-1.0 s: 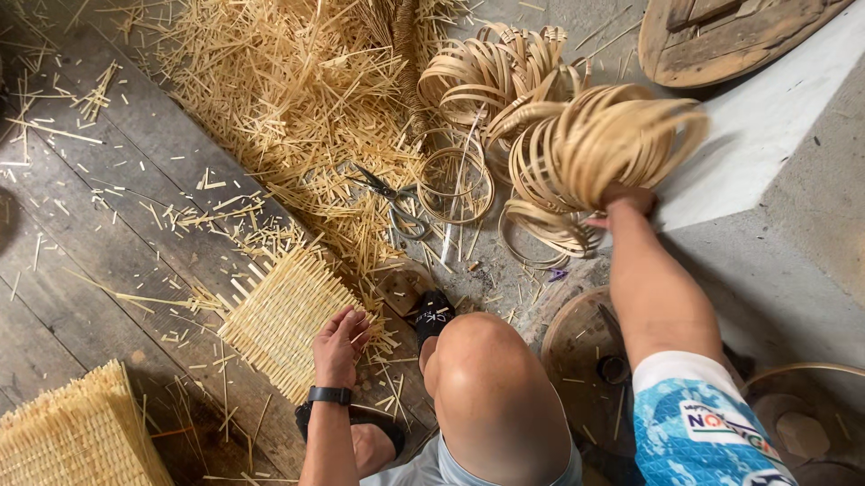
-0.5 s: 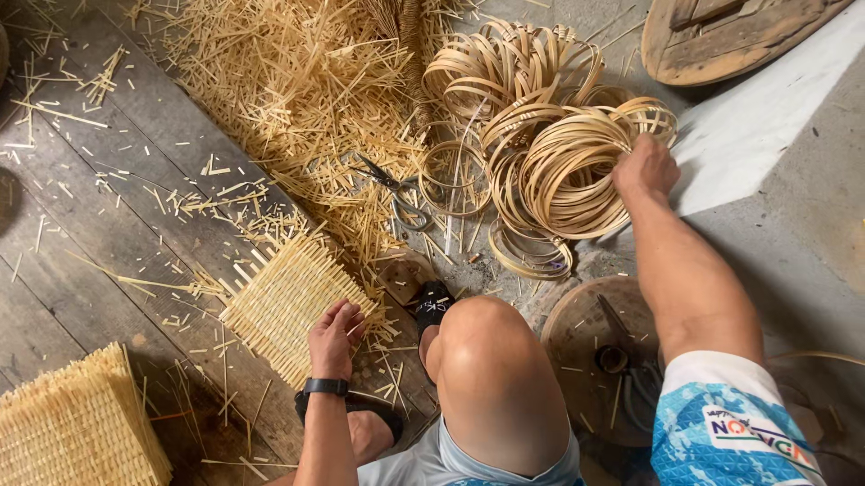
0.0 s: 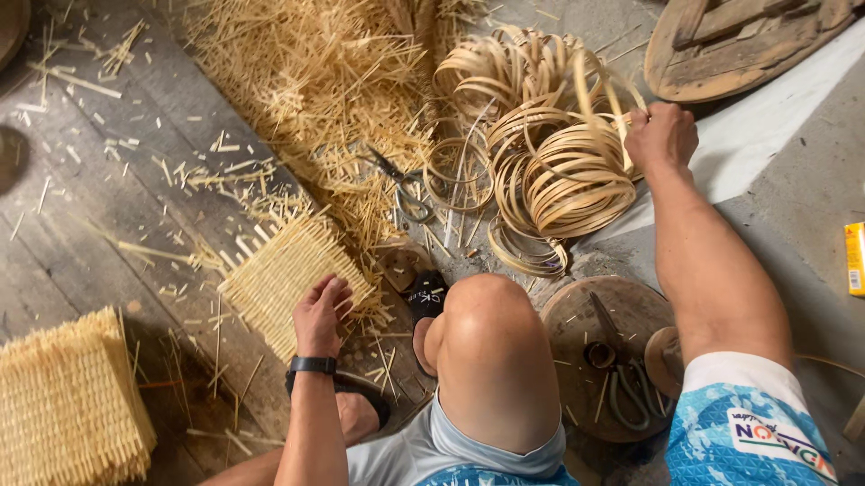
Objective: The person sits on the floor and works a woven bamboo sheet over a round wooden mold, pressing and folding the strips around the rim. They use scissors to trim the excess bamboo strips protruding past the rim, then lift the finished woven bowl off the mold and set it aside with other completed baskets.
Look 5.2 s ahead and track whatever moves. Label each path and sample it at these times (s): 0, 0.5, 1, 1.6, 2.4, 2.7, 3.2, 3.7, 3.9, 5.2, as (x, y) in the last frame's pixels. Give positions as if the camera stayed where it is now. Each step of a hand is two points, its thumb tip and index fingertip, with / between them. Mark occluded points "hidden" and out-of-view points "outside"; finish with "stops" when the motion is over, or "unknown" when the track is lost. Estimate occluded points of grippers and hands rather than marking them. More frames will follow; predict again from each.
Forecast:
single bamboo hoop: (608, 105) (574, 78) (564, 190) (410, 219) (300, 259) (276, 250) (251, 259) (260, 255) (265, 257) (308, 273)
left hand: (333, 282)/(334, 275) (369, 203)/(361, 183) (443, 170)/(457, 167) (361, 146)/(386, 157) (174, 253)/(222, 248) (187, 241)/(204, 252) (152, 255)/(179, 263) (174, 268)/(194, 285) (178, 276)/(198, 284) (266, 295)/(262, 294)
right hand: (636, 108)/(644, 116) (599, 55)/(599, 57) (677, 106)/(667, 102) (403, 147)/(402, 135) (247, 213)/(242, 191) (310, 177)/(303, 201) (287, 183)/(280, 212) (304, 192)/(312, 225) (303, 195)/(312, 220) (335, 242)/(337, 235)

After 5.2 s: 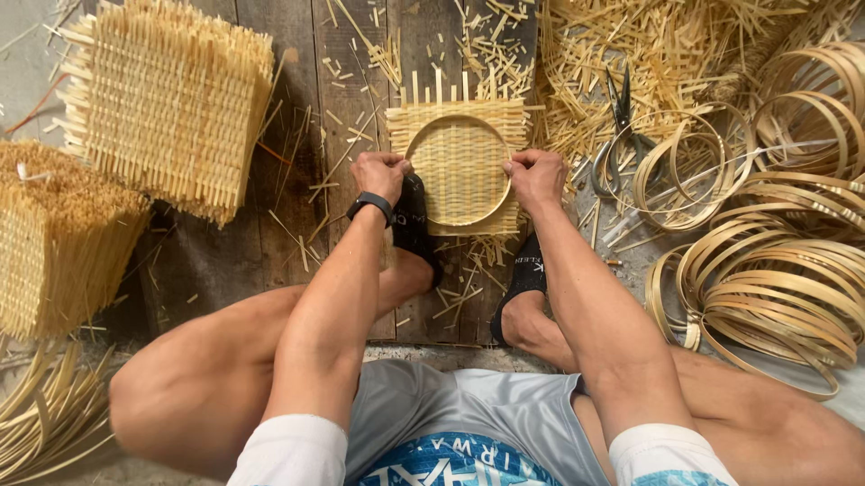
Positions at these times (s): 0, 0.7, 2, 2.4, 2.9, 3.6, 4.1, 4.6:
single bamboo hoop: (458, 170) (459, 175) (463, 187) (457, 184) hidden hidden hidden hidden
woven bamboo sheet: (458, 162) (458, 162) (462, 179) (459, 182) hidden hidden hidden hidden
large metal scissors: (622, 139) (622, 139) (622, 139) (622, 139) (622, 139) (621, 160) (616, 220) (557, 194)
round wooden mold: hidden hidden hidden hidden (453, 163) (455, 175) (451, 170) (472, 167)
left hand: (407, 159)/(403, 154) (410, 165)/(405, 158) (456, 127)/(453, 134) (474, 159)/(457, 138) (442, 217)/(448, 198) (480, 200)/(447, 133) (469, 200)/(458, 128) (497, 196)/(458, 135)
right hand: (506, 162)/(512, 156) (506, 166)/(514, 158) (472, 128)/(470, 134) (589, 92)/(592, 117) (586, 214)/(590, 193) (600, 191)/(625, 182) (584, 245)/(582, 250) (548, 219)/(579, 206)

